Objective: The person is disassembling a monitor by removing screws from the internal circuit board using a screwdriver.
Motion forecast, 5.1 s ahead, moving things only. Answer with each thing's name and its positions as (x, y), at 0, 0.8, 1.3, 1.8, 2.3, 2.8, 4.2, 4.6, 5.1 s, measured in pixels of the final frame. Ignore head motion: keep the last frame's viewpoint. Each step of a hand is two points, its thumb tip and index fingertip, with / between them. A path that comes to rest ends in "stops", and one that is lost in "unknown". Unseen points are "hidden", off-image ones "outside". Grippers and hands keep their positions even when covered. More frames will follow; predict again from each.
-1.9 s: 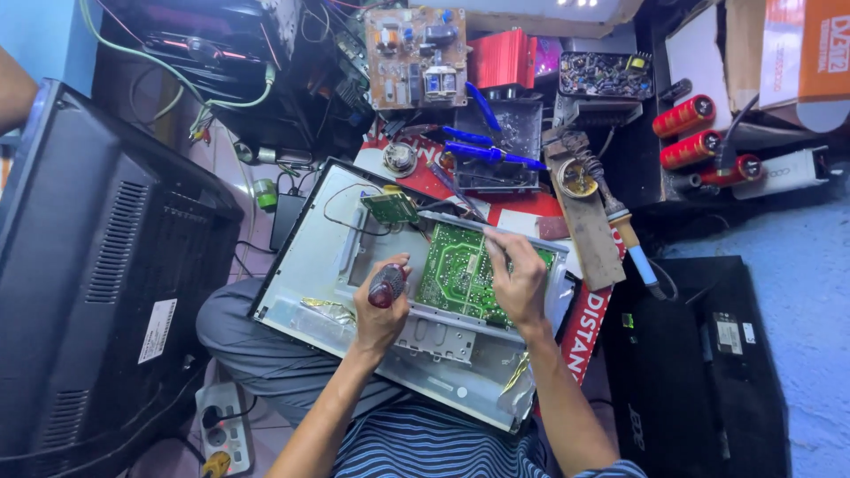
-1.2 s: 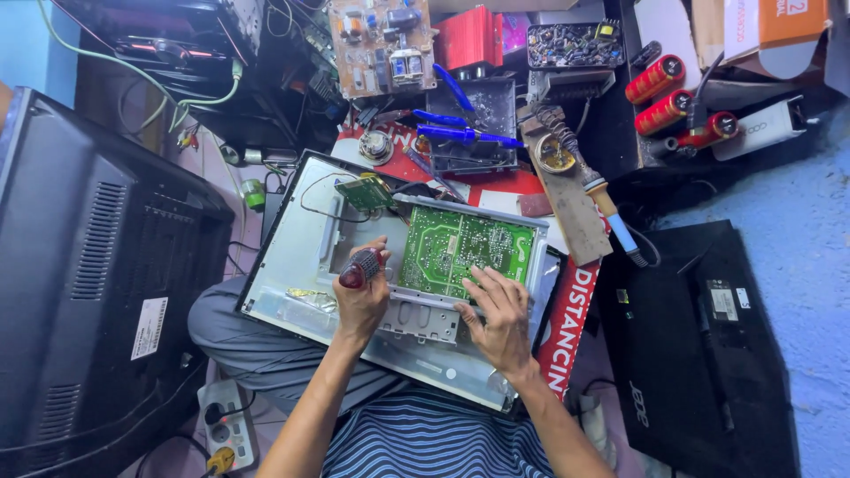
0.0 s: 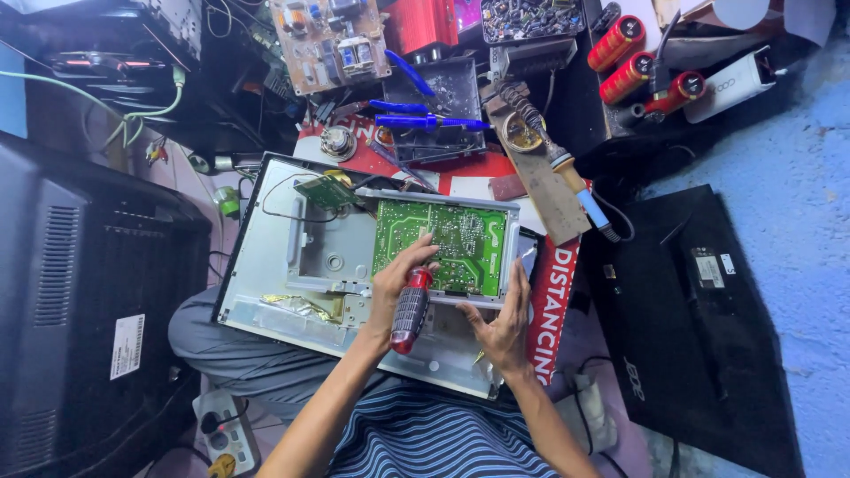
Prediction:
red and black screwdriver: (413, 305) (396, 320) (436, 344) (454, 333) (482, 326) (500, 318) (503, 315) stops
left hand: (439, 265)/(438, 246) (428, 296)/(426, 289) (466, 322)/(465, 307) (477, 327)/(474, 305) (471, 304)/(487, 296) (484, 302)/(492, 295) stops
right hand: (456, 302)/(509, 263) (457, 305)/(478, 293) (458, 307)/(475, 287) (466, 313)/(472, 288) (462, 319)/(472, 287) (473, 300)/(507, 268) (478, 298)/(505, 271) stops

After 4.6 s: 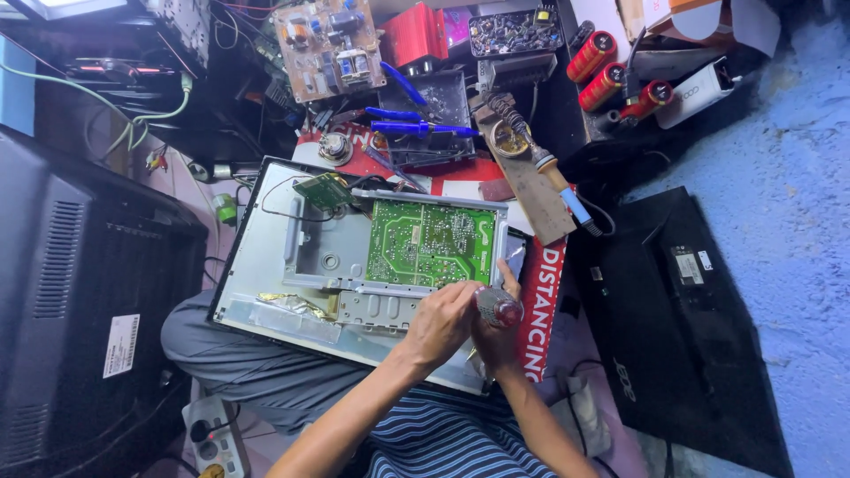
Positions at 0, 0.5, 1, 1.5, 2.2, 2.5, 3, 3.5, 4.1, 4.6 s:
red and black screwdriver: (497, 307) (498, 307) (493, 297) (512, 282) (510, 291) (509, 291) (506, 291) stops
left hand: (475, 300)/(483, 290) (478, 296)/(482, 291) (477, 296)/(481, 282) (525, 293)/(547, 251) (521, 303)/(529, 270) (532, 320)/(550, 265) (524, 314)/(545, 258) (505, 300)/(536, 251) (485, 306)/(505, 260) (481, 291)/(482, 283)
right hand: (473, 295)/(499, 266) (476, 295)/(495, 267) (463, 293)/(493, 268) (470, 291)/(495, 271) (499, 333)/(515, 320) (503, 333)/(516, 322) (504, 336)/(513, 329) (504, 332)/(507, 328) (480, 302)/(476, 301) (473, 301)/(476, 285)

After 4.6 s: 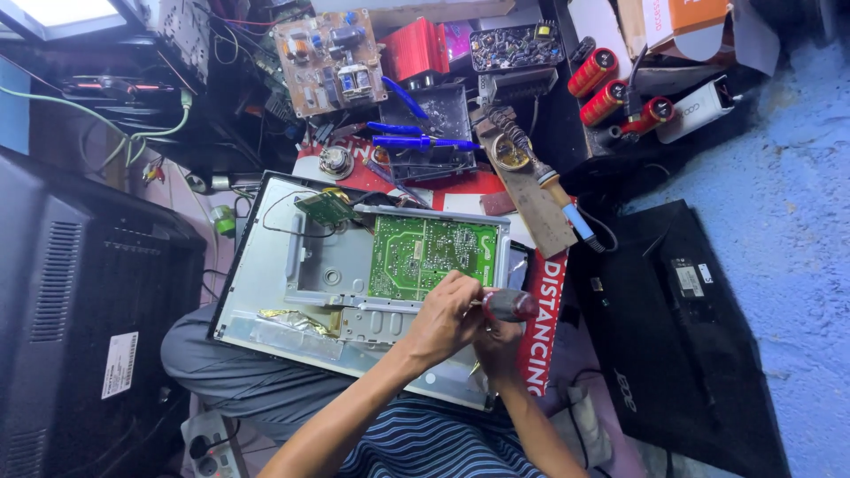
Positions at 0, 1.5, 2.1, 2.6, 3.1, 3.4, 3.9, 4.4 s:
red and black screwdriver: (506, 305) (500, 296) (496, 306) (450, 285) (306, 267) (309, 260) (311, 257) (306, 264)
left hand: (485, 307)/(486, 300) (480, 312)/(486, 304) (483, 313)/(485, 305) (460, 297)/(461, 303) (347, 249)/(350, 248) (333, 250)/(331, 248) stops
right hand: (475, 315)/(479, 299) (467, 308)/(483, 288) (465, 306)/(488, 278) (462, 297)/(468, 297) (420, 262)/(423, 260) (393, 210)/(388, 207) (340, 161)/(328, 157) (381, 164)/(362, 150)

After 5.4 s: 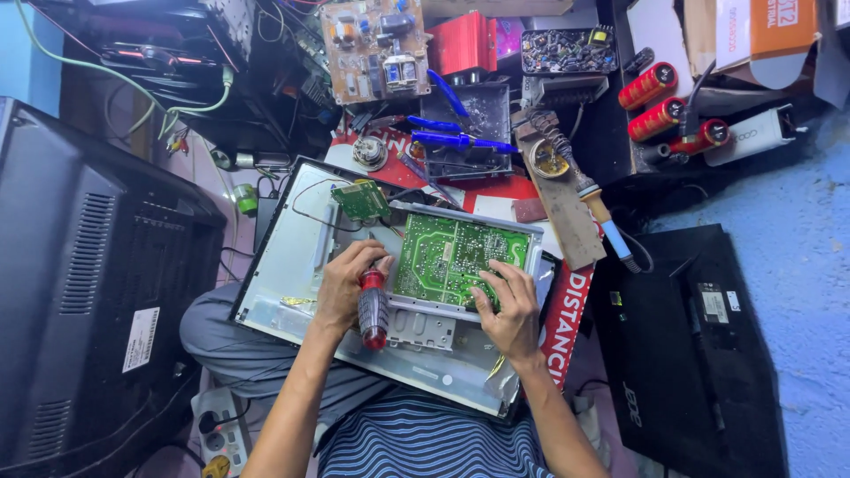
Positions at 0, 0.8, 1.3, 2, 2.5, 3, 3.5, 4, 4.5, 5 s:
red and black screwdriver: (373, 303) (387, 307) (387, 307) (387, 306) (379, 310) (442, 250) (446, 236) (461, 234) (493, 205) (502, 202)
left hand: (392, 257)/(387, 259) (397, 262)/(395, 253) (396, 263)/(395, 253) (397, 263)/(394, 252) (400, 264)/(385, 253) (469, 241)/(462, 228) (480, 234)/(476, 233) (489, 236)/(486, 227) (487, 225)/(476, 219) (523, 232)/(498, 160)
right hand: (471, 286)/(479, 274) (472, 280)/(502, 254) (473, 281)/(498, 252) (458, 262)/(473, 229) (458, 259)/(473, 228) (470, 242)/(478, 227) (467, 228)/(479, 226) (474, 226)/(482, 229) stops

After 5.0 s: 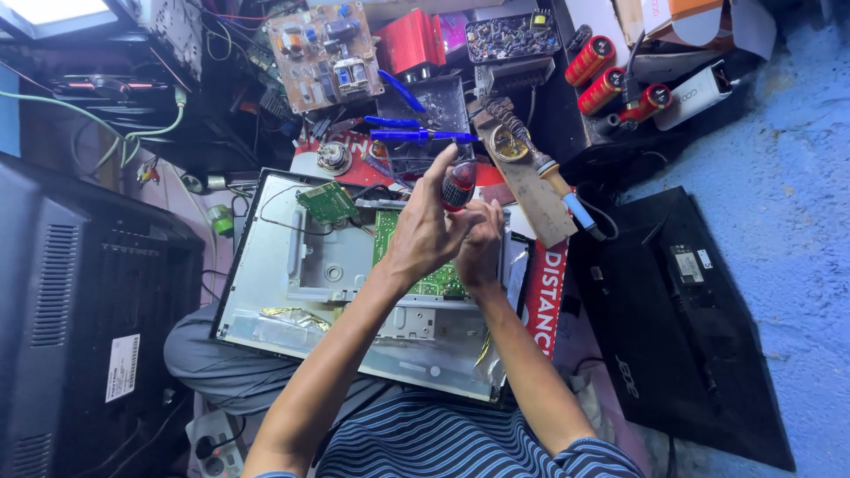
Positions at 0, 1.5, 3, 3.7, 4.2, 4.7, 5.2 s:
left hand: (483, 214)/(447, 146) (484, 201)/(497, 135) (465, 206)/(455, 200) (462, 210)/(464, 206) (456, 206)/(463, 206) (453, 202)/(460, 201) (456, 206)/(455, 206)

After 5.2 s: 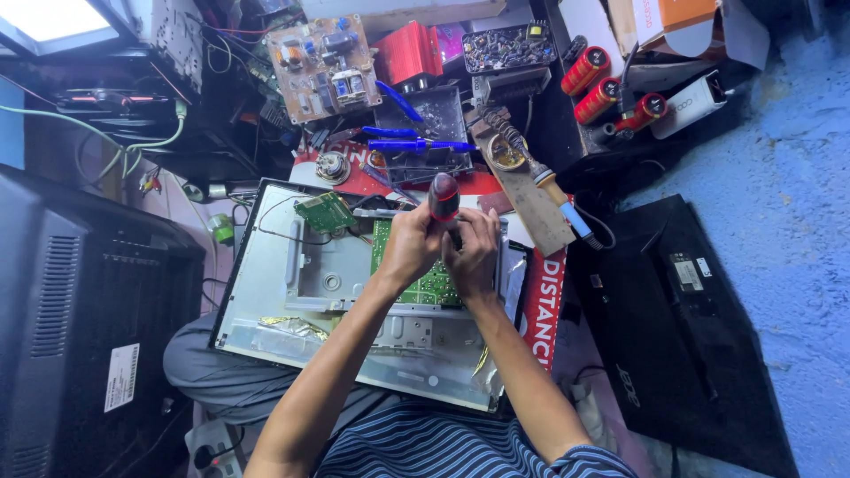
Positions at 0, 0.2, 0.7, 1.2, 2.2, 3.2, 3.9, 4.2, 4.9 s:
red and black screwdriver: (444, 199) (440, 202) (437, 199) (399, 201) (277, 286) (296, 284) (291, 280) (307, 297) (300, 292)
left hand: (451, 219)/(450, 219) (465, 221)/(450, 211) (455, 219)/(444, 209) (438, 216)/(433, 220) (335, 254)/(322, 260) (341, 260)/(328, 266) (342, 261)/(333, 267) (349, 268)/(338, 269) (351, 268)/(339, 270)
right hand: (445, 229)/(448, 227) (441, 227)/(445, 225) (444, 229)/(448, 226) (438, 232)/(441, 230) (391, 221)/(391, 219) (457, 224)/(454, 218) (433, 327)/(436, 307) (432, 325)/(451, 286) (353, 325)/(359, 296)

